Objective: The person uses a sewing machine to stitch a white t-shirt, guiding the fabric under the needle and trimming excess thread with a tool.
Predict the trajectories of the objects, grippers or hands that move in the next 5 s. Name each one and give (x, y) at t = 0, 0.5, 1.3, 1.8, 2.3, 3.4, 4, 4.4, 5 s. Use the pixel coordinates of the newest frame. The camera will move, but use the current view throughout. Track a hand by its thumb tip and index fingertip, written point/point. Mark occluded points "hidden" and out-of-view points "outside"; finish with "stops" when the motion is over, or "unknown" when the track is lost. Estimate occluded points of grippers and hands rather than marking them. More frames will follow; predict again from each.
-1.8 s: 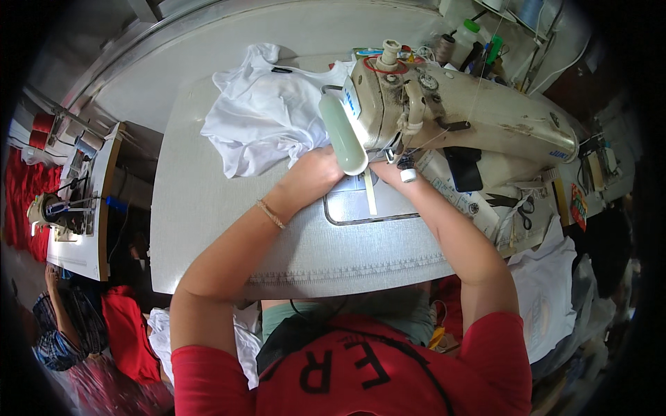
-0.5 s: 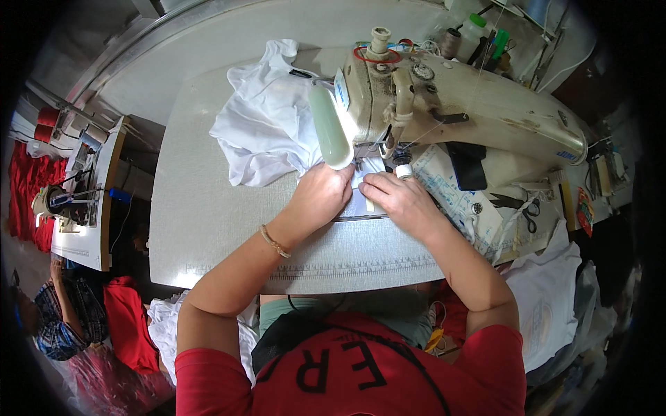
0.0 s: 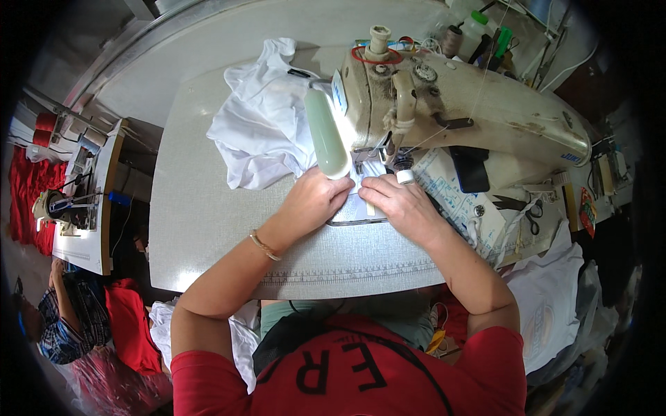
left hand: (345, 193)/(347, 184) (345, 195)/(351, 183) (347, 178)/(347, 167) (348, 172)/(348, 164) (347, 173)/(350, 163) (353, 186)/(361, 176) (350, 173)/(347, 172) (338, 176)/(339, 173) (338, 190)/(353, 177)
right hand: (380, 200)/(364, 191) (381, 204)/(365, 195) (387, 192)/(369, 180) (392, 188)/(369, 177) (389, 186)/(369, 176) (396, 179)/(378, 168) (395, 175)/(379, 165) (392, 183)/(373, 172) (389, 185)/(366, 174)

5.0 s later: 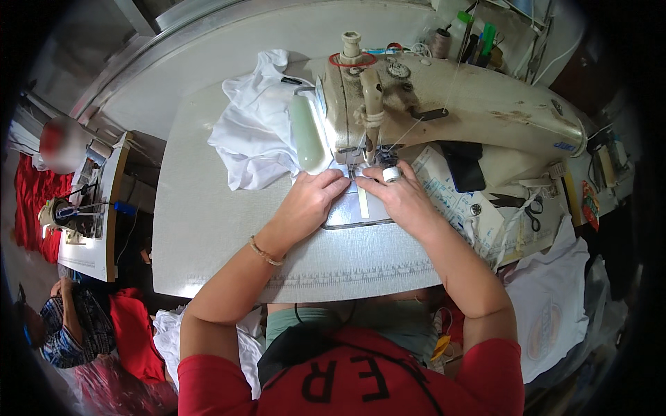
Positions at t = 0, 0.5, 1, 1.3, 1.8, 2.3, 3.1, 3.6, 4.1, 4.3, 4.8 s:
white t-shirt: (260, 127) (259, 124) (264, 127) (263, 126) (265, 126) (266, 127) (265, 126) (265, 124) (266, 125) (266, 122) (265, 114)
left hand: (334, 196)/(348, 182) (336, 195)/(349, 182) (338, 195)/(348, 184) (338, 193)/(349, 183) (338, 190)/(349, 180) (337, 188)/(350, 181) (340, 188)/(349, 180) (336, 182)/(348, 176) (333, 180)/(347, 175) (334, 175)/(346, 169) (333, 139)/(332, 136)
right hand: (384, 189)/(361, 179) (384, 190)/(361, 180) (383, 187)/(362, 179) (385, 187)/(364, 178) (385, 186)/(364, 176) (444, 193)/(431, 176) (517, 200)/(519, 178) (517, 199)/(525, 174) (519, 201)/(524, 175) (493, 198)/(497, 174) (371, 156)/(370, 158)

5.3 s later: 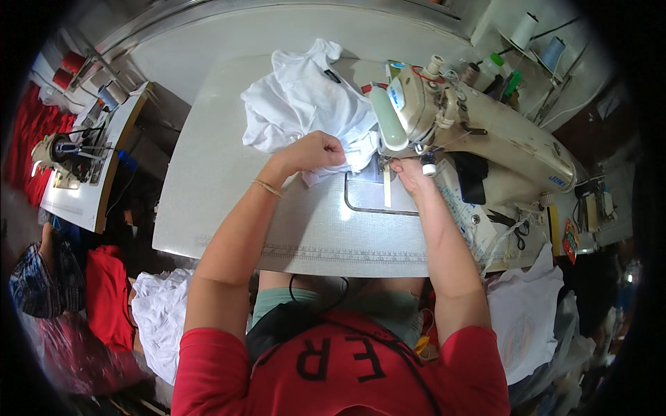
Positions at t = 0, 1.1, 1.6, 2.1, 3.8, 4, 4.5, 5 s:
white t-shirt: (307, 109) (273, 157) (283, 165) (278, 170) (274, 194) (271, 208) (298, 352) (298, 352)
left hand: (340, 163)/(337, 165) (297, 239)/(294, 230) (302, 253)/(300, 250) (288, 259)/(288, 251) (308, 247)/(308, 228) (292, 301)/(300, 274) unknown
right hand: (392, 144)/(393, 145) (314, 235)/(311, 227) (314, 251)/(311, 245) (302, 252)/(303, 246) (380, 227)/(378, 208) (385, 268)/(383, 249) unknown

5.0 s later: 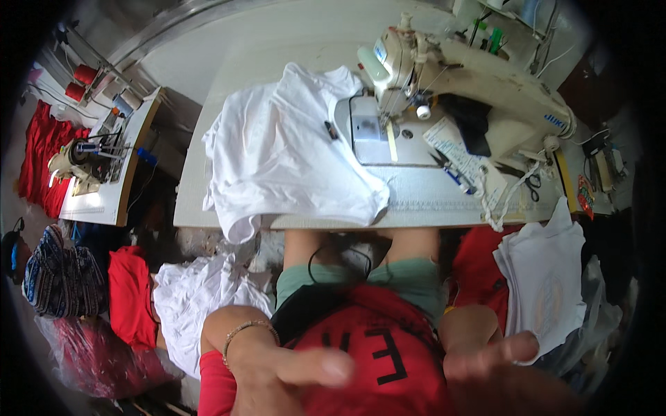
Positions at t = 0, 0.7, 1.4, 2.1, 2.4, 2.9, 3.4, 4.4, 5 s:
white t-shirt: (286, 151) (284, 147) (287, 133) stops
left hand: outside (367, 189)/(372, 170) (380, 166)/(375, 157) (383, 131)/(387, 138) (378, 143)/(378, 150) (384, 158)/(380, 157) (391, 153)/(379, 153) (385, 158)/(380, 152) (383, 152)/(379, 145)
right hand: (538, 332)/outside (376, 194)/(381, 167) (385, 159)/(387, 133) (386, 155)/(394, 132) (385, 155)/(386, 143) (387, 154)/(385, 147) (390, 154)/(384, 148) (390, 156)/(387, 152) (390, 155)/(387, 154)

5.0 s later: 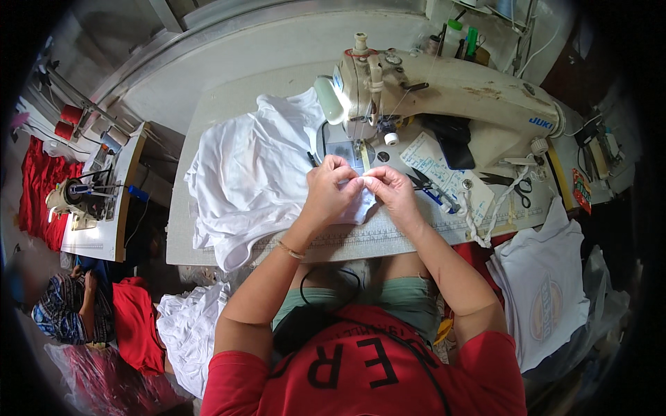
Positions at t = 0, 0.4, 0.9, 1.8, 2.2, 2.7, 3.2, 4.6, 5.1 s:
white t-shirt: (260, 172) (256, 168) (260, 158) stops
left hand: (359, 179)/(355, 172) (354, 170)/(350, 168) (356, 170)/(351, 164) (355, 163)/(352, 161) (353, 164)/(351, 161) (351, 156)/(350, 154) (351, 154)/(351, 151) (354, 179)/(356, 165) (352, 181)/(356, 166)
right hand: (366, 182)/(364, 180) (370, 166)/(365, 166) (377, 189)/(365, 180) (376, 187)/(361, 173) (375, 188)/(358, 175) (375, 185)/(356, 170) (374, 183)/(357, 169) (512, 169)/(514, 153) (509, 184)/(508, 165)

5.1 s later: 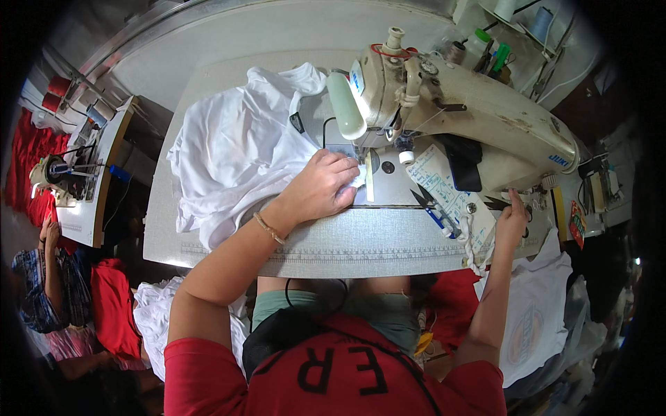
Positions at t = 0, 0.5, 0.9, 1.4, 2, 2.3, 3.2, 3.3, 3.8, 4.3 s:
white t-shirt: (246, 151) (243, 151) (242, 151) (241, 151) (243, 151) (242, 149) (246, 147) (251, 146) (243, 164) (242, 167)
left hand: (350, 189)/(357, 173) (345, 181)/(354, 162) (345, 183)/(353, 164) (347, 174)/(353, 156) (351, 152)/(351, 139) (333, 134)/(333, 131) (360, 163)/(355, 164) (359, 173)/(356, 171) (334, 193)/(333, 193) (328, 191)/(330, 192)
right hand: (509, 208)/(512, 188) (513, 206)/(524, 183) (512, 208)/(514, 187) (569, 162)/(577, 149) (573, 165)/(565, 157) (572, 170)/(571, 168) (371, 139)/(372, 138) (375, 136)/(378, 136) (334, 203)/(336, 205) (341, 213)/(340, 211)

